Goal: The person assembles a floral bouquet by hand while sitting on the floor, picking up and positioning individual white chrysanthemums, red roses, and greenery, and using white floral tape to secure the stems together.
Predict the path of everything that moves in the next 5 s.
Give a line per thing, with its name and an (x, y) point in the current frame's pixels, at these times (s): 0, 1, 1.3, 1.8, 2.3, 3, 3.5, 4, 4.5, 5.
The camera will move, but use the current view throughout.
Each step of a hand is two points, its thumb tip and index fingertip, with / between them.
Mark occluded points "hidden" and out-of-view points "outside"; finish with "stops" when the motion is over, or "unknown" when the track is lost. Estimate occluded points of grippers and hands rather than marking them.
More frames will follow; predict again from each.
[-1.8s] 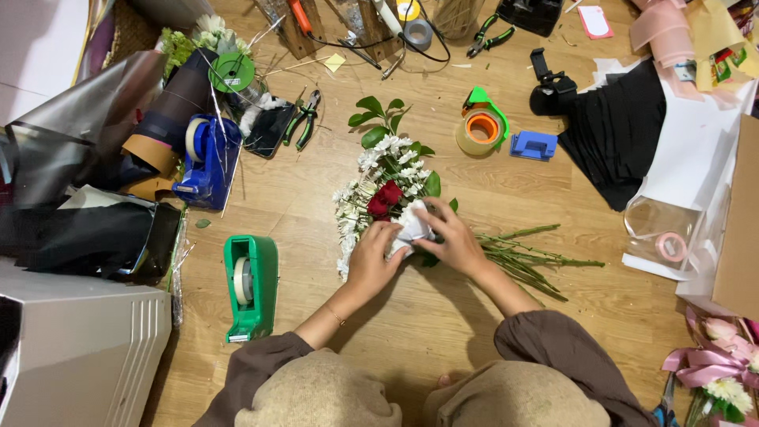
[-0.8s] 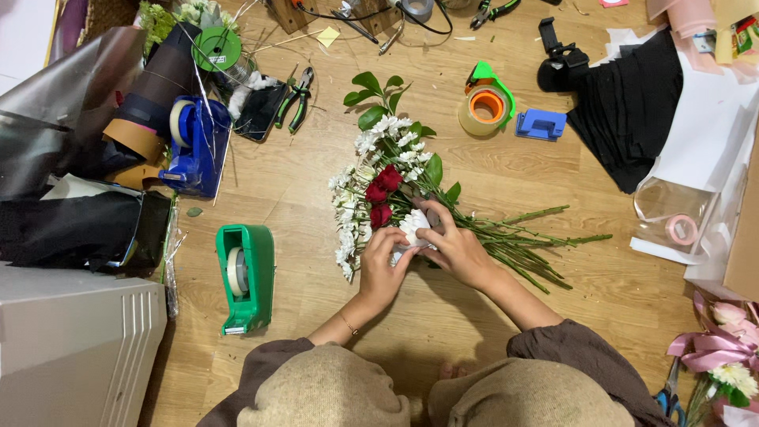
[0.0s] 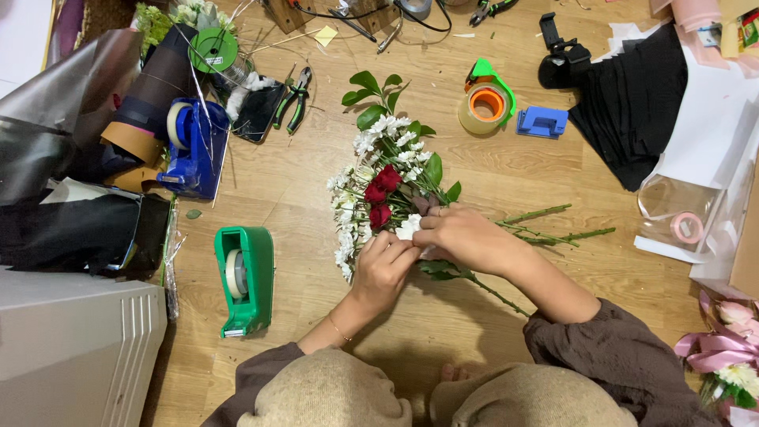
white chrysanthemum stem: (409, 228) (412, 222) (407, 220) (412, 231) (411, 232) (415, 232) (414, 244) (399, 259) (418, 249) (461, 262)
white paper flower sleeve: hidden (453, 225) (447, 220) (441, 229) (442, 237) (445, 245) (446, 248) (444, 226) (517, 166) (521, 138)
left hand: (421, 256)/(421, 255) (386, 238)/(381, 237) (404, 247)/(397, 226) (436, 255)/(425, 231) (431, 245)/(437, 242) (429, 250)/(422, 231) (445, 266)/(428, 235) (432, 281)/(416, 242) (452, 277)/(434, 243) (480, 275)/(463, 232)
right hand: (425, 253)/(426, 249) (462, 246)/(464, 241) (452, 240)/(461, 227) (436, 261)/(431, 252) (441, 263)/(438, 261) (436, 268)/(433, 248) (434, 276)/(437, 267) (452, 242)/(451, 233) (504, 208)/(550, 168) (494, 249)/(468, 237)

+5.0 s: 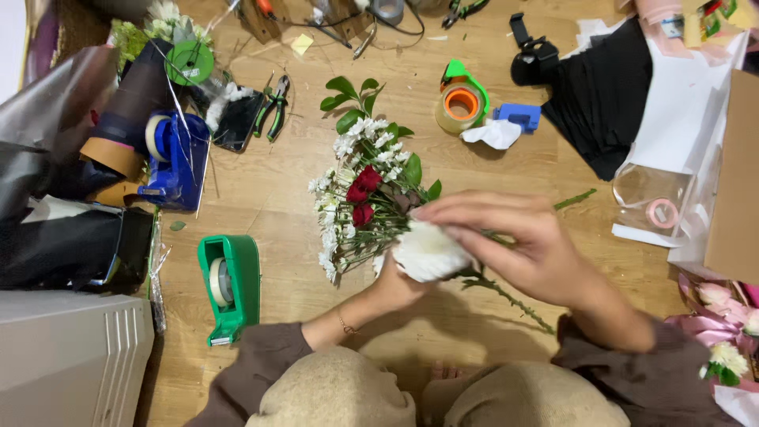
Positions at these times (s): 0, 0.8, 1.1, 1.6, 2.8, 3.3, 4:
white chrysanthemum stem: (429, 253) outside hidden (449, 419) (354, 300) (350, 301) (372, 296)
green chrysanthemum leaf: hidden hidden hidden hidden (394, 316) (423, 331) (517, 180)

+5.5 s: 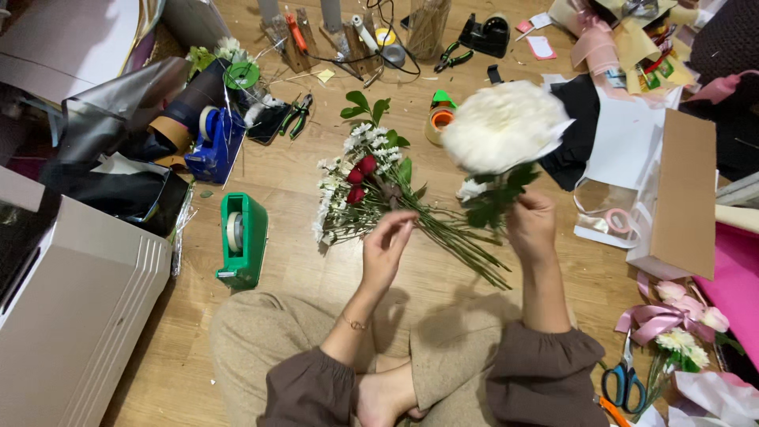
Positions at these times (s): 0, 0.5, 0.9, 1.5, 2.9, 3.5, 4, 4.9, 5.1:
white chrysanthemum stem: (504, 130) (339, 238) (349, 255) (313, 251) (289, 219) (341, 221) (360, 241) (383, 264) (384, 267)
white paper flower sleeve: (548, 139) (466, 183) (401, 218) (305, 270) (311, 229) (342, 244) (332, 293) (385, 266) (386, 267)
green chrysanthemum leaf: hidden hidden hidden (391, 260) (473, 163) (457, 161) stops
left hand: (412, 225)/(418, 214) (383, 252)/(379, 236) (372, 267)/(362, 247) (384, 278)/(372, 265) (341, 240)/(340, 234) (362, 256)/(370, 240) (351, 262)/(365, 254) (367, 303)/(366, 283) (378, 301)/(372, 290)
right hand: (500, 194)/(503, 197) (390, 244)/(389, 254) (385, 261)/(385, 257) (385, 269)/(382, 272) (447, 167)/(462, 179) (376, 250)/(365, 252) (437, 183)/(457, 168) (390, 289)/(408, 287) (395, 277)/(405, 278)

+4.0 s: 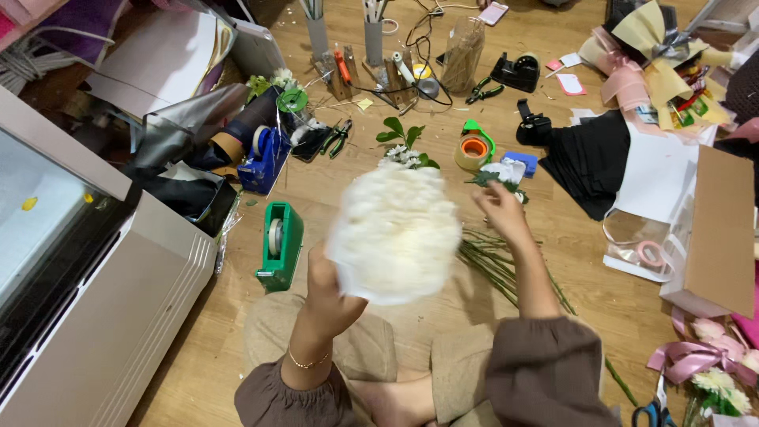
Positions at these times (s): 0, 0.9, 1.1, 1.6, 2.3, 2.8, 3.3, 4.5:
white chrysanthemum stem: (395, 235) (413, 267) (413, 270) (406, 276) (406, 274) (414, 276) (408, 271) (410, 262)
white paper flower sleeve: (368, 279) (415, 268) (416, 270) (409, 276) (410, 273) (417, 276) (411, 272) (404, 264)
left hand: (390, 244)/(403, 238) (394, 302)/(394, 284) (405, 301)/(399, 291) (419, 272)/(418, 274) (410, 263)/(406, 265) (411, 283)/(419, 261) (411, 284)/(410, 255) (400, 279)/(386, 300)
right hand: (466, 195)/(485, 183) (418, 287)/(435, 285) (422, 278)/(432, 280) (418, 281)/(418, 281) (405, 292)/(410, 292) (422, 282)/(420, 282) (419, 289)/(419, 290) (403, 302)/(406, 284)

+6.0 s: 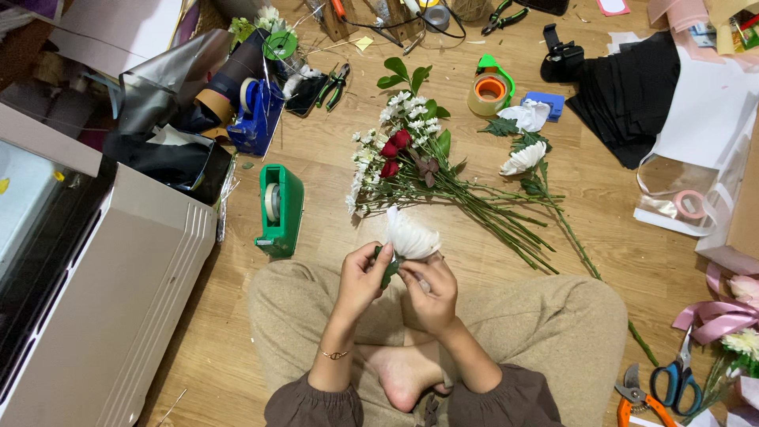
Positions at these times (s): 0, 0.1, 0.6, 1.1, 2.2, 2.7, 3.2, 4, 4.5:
white paper flower sleeve: (395, 235) (396, 235) (397, 273) (415, 280) hidden hidden hidden (415, 274) (410, 260)
left hand: (388, 246)/(389, 268) (388, 248)/(389, 268) (386, 251)/(389, 267) (397, 258)/(391, 267) (392, 254)/(393, 262) (409, 312)/(405, 283) (394, 277)/(402, 257) (395, 264)/(399, 267) (391, 255)/(394, 250)
right hand: (399, 269)/(400, 265) (397, 273)/(395, 269) (398, 285)/(391, 284) (400, 275)/(397, 265) (399, 269)/(398, 267) (414, 266)/(407, 258) (408, 271)/(403, 267) (402, 276)/(406, 265) (408, 269)/(404, 268)

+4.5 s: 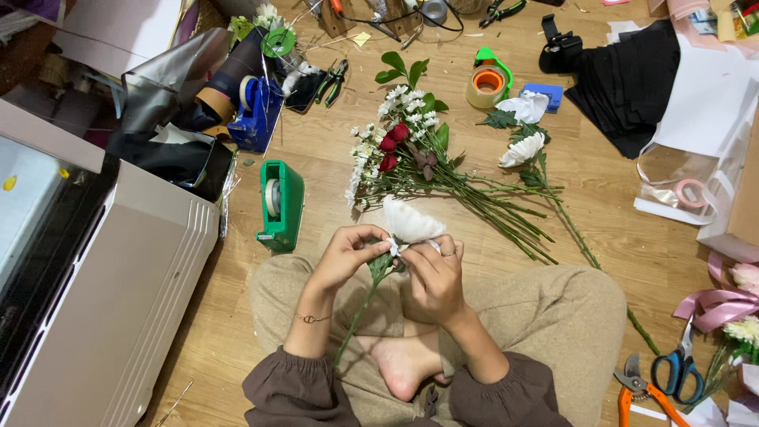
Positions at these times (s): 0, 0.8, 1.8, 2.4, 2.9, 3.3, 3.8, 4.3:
white chrysanthemum stem: (410, 222) (411, 222) (413, 228) (410, 231) (385, 218) stops
white paper flower sleeve: (406, 250) (413, 270) (414, 276) (407, 287) (399, 262) (468, 228) (540, 184) (584, 257)
left hand: (388, 247)/(392, 241) (398, 254)/(398, 246) (396, 264)/(390, 243) (389, 260)/(393, 262) (374, 250)/(379, 251) stops
right hand: (405, 259)/(401, 258) (396, 268)/(397, 253) (402, 263)/(403, 262) (399, 267)/(398, 265) (406, 277)/(390, 281) (468, 211)/(471, 202) (412, 236)/(408, 210) (392, 297)/(379, 279)

